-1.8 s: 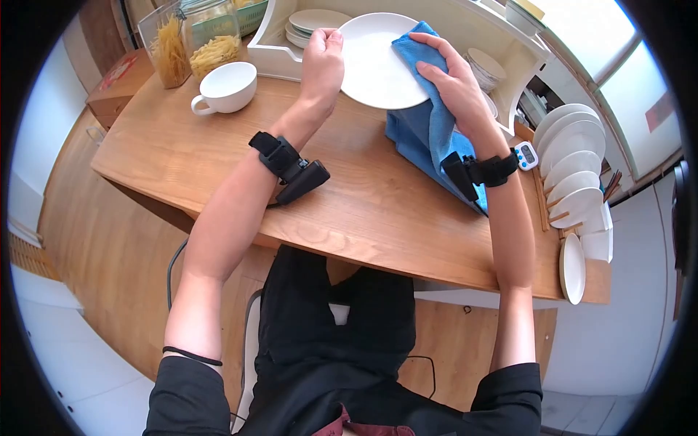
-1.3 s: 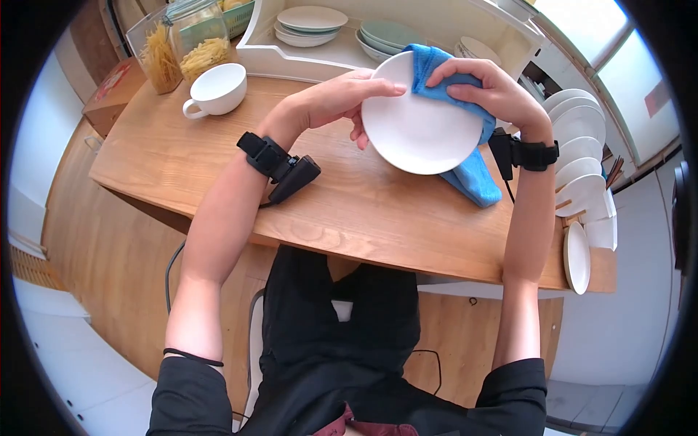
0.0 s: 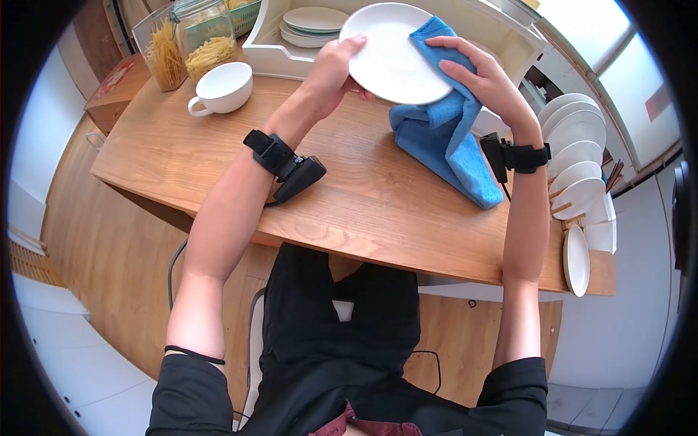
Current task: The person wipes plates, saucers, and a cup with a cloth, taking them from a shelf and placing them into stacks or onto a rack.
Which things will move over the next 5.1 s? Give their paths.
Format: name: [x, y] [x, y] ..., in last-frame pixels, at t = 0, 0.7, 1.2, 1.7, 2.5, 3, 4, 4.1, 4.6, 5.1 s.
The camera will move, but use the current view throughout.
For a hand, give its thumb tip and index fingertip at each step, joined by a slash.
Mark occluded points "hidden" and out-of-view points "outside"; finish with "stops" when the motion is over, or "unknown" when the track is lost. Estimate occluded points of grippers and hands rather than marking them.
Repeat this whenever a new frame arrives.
small white plate: [397, 53] [400, 82] [380, 49] [403, 95] [381, 58] [365, 51] [317, 14] stops
blue cloth: [445, 129] [449, 132] [444, 126] [447, 132] [461, 138] [509, 148] [542, 159] [539, 160] stops
left hand: [368, 36]/[381, 54] [377, 36]/[390, 71] [339, 20]/[367, 46] [377, 37]/[390, 78] [338, 27]/[363, 52] [342, 36]/[358, 51] [321, 3]/[326, 12] [323, 3]/[327, 13] [320, 17]/[320, 22] [327, 16]/[325, 21]
right hand: [443, 65]/[429, 48] [424, 70]/[415, 48] [432, 90]/[408, 70] [425, 81]/[408, 56] [463, 107]/[441, 90] [544, 109]/[531, 97] [577, 116]/[568, 103] [575, 114]/[566, 101] [572, 112]/[563, 98] [569, 111]/[561, 95]

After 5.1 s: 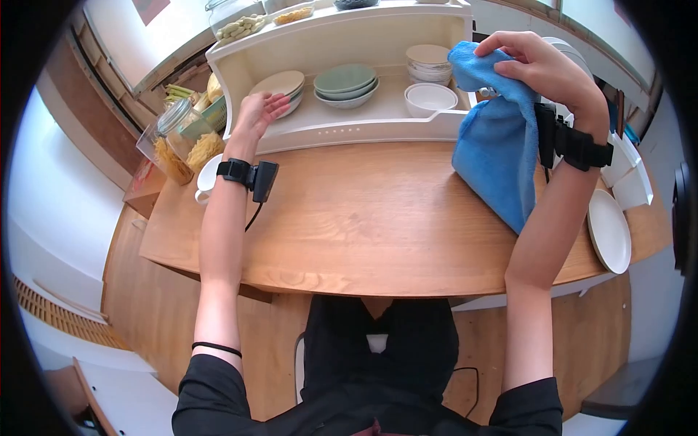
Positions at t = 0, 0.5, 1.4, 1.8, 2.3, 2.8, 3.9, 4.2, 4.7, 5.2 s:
blue cloth: [496, 140] [470, 147] [370, 156] [354, 157] [502, 155] [609, 165] [492, 228] stops
left hand: [268, 93]/[273, 95] [298, 107]/[307, 100] [309, 115]/[320, 112] stops
right hand: [498, 67]/[481, 56] [489, 75]/[470, 63] [387, 107]/[370, 92] [384, 89]/[364, 70] [582, 87]/[577, 44] [618, 88]/[616, 53] [595, 150]/[585, 126] [600, 144]/[596, 122] [593, 144]/[587, 126] [604, 147]/[600, 140]

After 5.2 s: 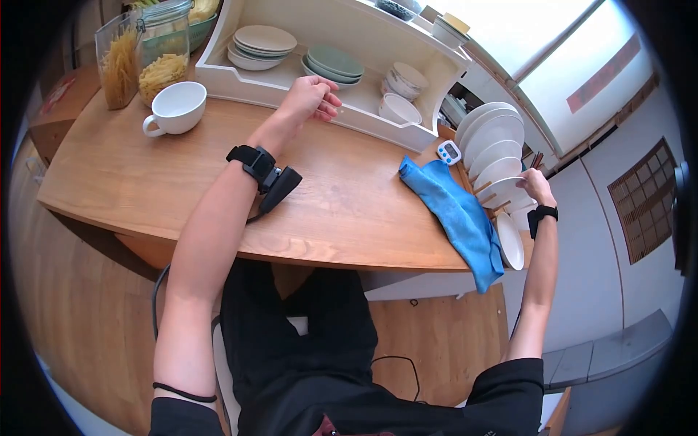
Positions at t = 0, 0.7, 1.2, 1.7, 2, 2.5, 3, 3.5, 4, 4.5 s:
blue cloth: [458, 216] [458, 216] [458, 216] [448, 212] [450, 207] [450, 203] [442, 171] [446, 173] [437, 167] [449, 175]
larger white plate: [506, 193] [474, 127] [365, 119] [356, 133] [352, 134] [350, 135] [352, 143] [355, 145] [353, 134] [356, 131]
left hand: [328, 86]/[337, 88] [351, 84]/[357, 98] [348, 82]/[349, 90] [344, 91]/[342, 101] [343, 93]/[339, 103] [340, 94]/[337, 107] [348, 102]/[349, 113] [353, 96]/[351, 111] [345, 84]/[344, 105] [350, 81]/[350, 97]
right hand: [521, 185]/[518, 180] [502, 130]/[500, 125] [400, 118]/[393, 126] [409, 167]/[414, 162] [411, 168]/[419, 166] [421, 147]/[424, 145] [347, 150]/[343, 127] [370, 131]/[360, 109] [350, 155]/[341, 135] [390, 132]/[385, 117]

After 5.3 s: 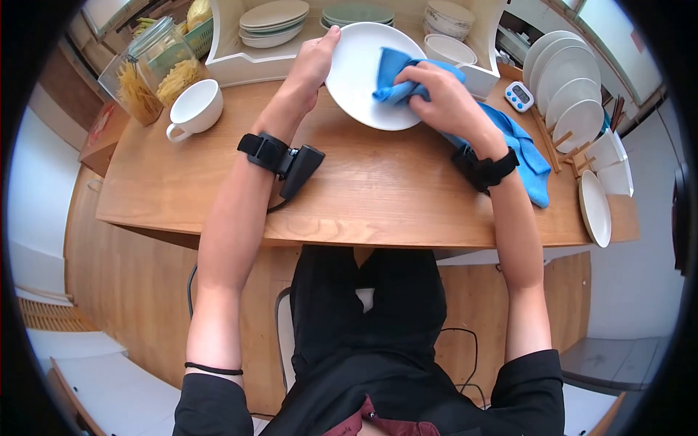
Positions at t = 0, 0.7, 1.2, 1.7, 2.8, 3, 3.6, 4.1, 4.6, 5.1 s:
blue cloth: [480, 118] [464, 130] [460, 116] [465, 117] [451, 114] [461, 113] [469, 120] [462, 110] [471, 125] [453, 111]
larger white plate: [377, 76] [388, 127] [380, 64] [402, 67] [375, 53] [395, 57] [399, 78] [399, 48] [401, 87] [376, 54]
left hand: [339, 30]/[352, 47] [386, 71]/[389, 81] [341, 31]/[350, 37] [359, 41]/[366, 48] [337, 32]/[342, 39] [357, 38]/[365, 44] [366, 53]/[375, 58] [370, 42]/[385, 47] [371, 52]/[376, 57] [336, 30]/[345, 35]
right hand: [419, 96]/[401, 83] [410, 88]/[403, 77] [425, 64]/[419, 45] [446, 56]/[437, 45] [426, 68]/[417, 53] [444, 60]/[435, 48] [443, 65]/[431, 51] [453, 61]/[439, 44] [451, 73]/[435, 62] [430, 70]/[419, 53]

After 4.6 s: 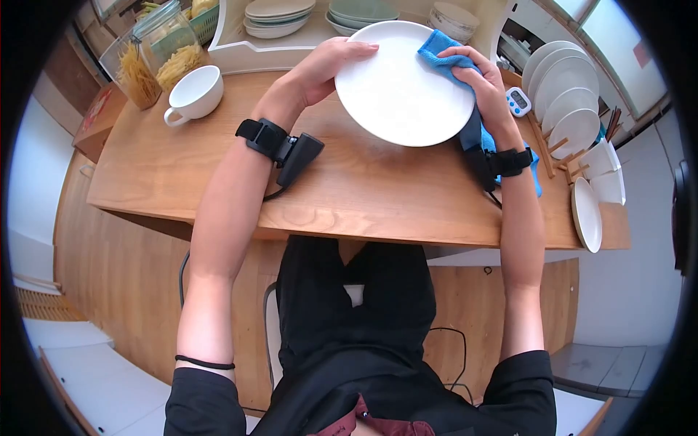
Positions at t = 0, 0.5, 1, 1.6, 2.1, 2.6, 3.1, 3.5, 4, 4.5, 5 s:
blue cloth: [472, 125] [456, 111] [491, 96] [470, 118] [440, 91] [454, 122] [422, 91] [429, 110] [457, 117] [463, 131] [464, 134]
larger white plate: [406, 84] [383, 50] [395, 76] [397, 96] [376, 54] [391, 94] [386, 76] [369, 43] [390, 71] [391, 104] [389, 127]
left hand: [379, 47]/[383, 53] [345, 23]/[353, 29] [364, 35]/[369, 46] [379, 32]/[388, 67] [335, 12]/[352, 31] [373, 35]/[380, 59] [355, 26]/[366, 49] [318, 10]/[335, 23] [351, 19]/[368, 40] [378, 47]/[379, 66] [391, 58]/[388, 77]
right hand: [456, 73]/[440, 61] [435, 69]/[425, 52] [514, 50]/[514, 44] [402, 97]/[381, 76] [407, 101]/[383, 89] [432, 76]/[419, 62] [384, 112]/[350, 105] [411, 84]/[387, 69] [446, 59]/[436, 44] [438, 75]/[420, 64] [425, 82]/[407, 73]

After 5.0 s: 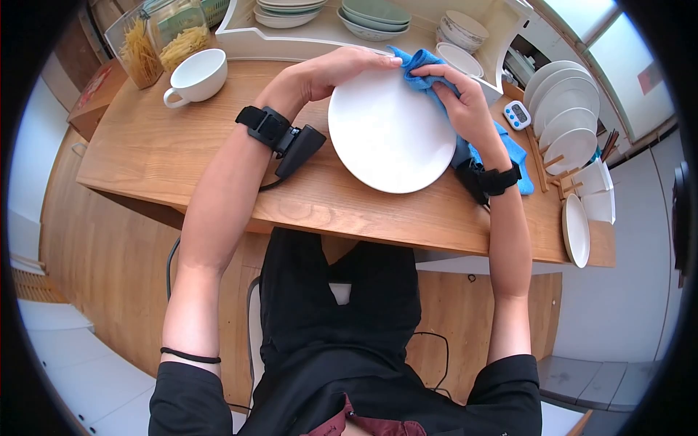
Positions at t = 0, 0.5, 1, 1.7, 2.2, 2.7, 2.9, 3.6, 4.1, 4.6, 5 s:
blue cloth: [467, 142] [453, 117] [434, 108] [472, 148] [464, 127] [449, 114] [439, 126] [487, 131] stops
larger white plate: [393, 128] [388, 53] [373, 18] [414, 84] [404, 73] [388, 49] [385, 46] [390, 102] [385, 113] [378, 114] [376, 116]
left hand: [404, 60]/[396, 78] [347, 9]/[357, 20] [309, 2]/[326, 1] [381, 24]/[394, 42] [369, 23]/[379, 38] [338, 12]/[353, 20] [335, 11]/[351, 18] [378, 45]/[380, 63] [380, 57]/[377, 74] [366, 71]/[350, 85] [359, 66]/[343, 86]
right hand: [433, 87]/[416, 76] [446, 73]/[434, 60] [433, 89]/[417, 74] [476, 70]/[460, 51] [472, 66]/[456, 55] [456, 74]/[437, 69] [440, 89]/[421, 82] [499, 109]/[498, 107] [493, 113]/[490, 108] stops

